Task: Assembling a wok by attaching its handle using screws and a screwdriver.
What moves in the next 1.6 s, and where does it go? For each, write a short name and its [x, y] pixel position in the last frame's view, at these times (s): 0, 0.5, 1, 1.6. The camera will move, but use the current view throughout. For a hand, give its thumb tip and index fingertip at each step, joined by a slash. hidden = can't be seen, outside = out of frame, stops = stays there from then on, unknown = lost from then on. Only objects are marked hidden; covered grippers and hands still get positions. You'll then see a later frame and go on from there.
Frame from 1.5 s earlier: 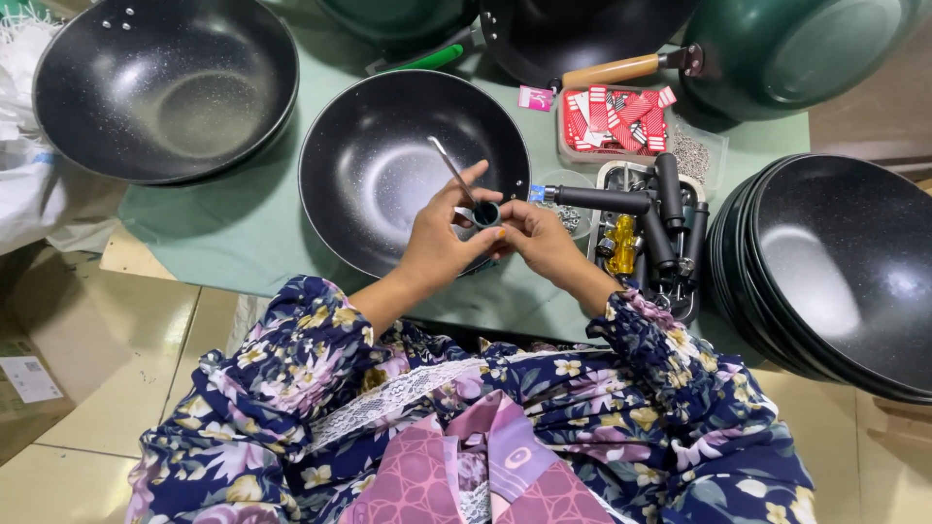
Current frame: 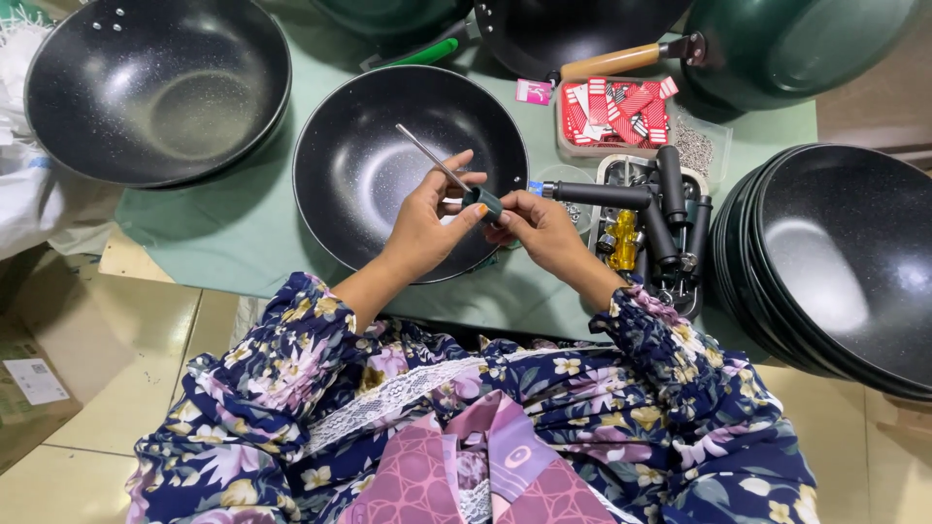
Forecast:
dark green handle collar: [484, 204] [495, 195] [501, 188] [511, 193]
long thin metal rod: [434, 159] [439, 152] [435, 165] [448, 177]
left hand: [483, 207]/[467, 153] [486, 208]/[476, 160] [487, 208]/[475, 162] [492, 194]/[494, 167]
right hand: [496, 215]/[489, 211] [513, 202]/[502, 201] [529, 185]/[516, 185] [530, 196]/[521, 185]

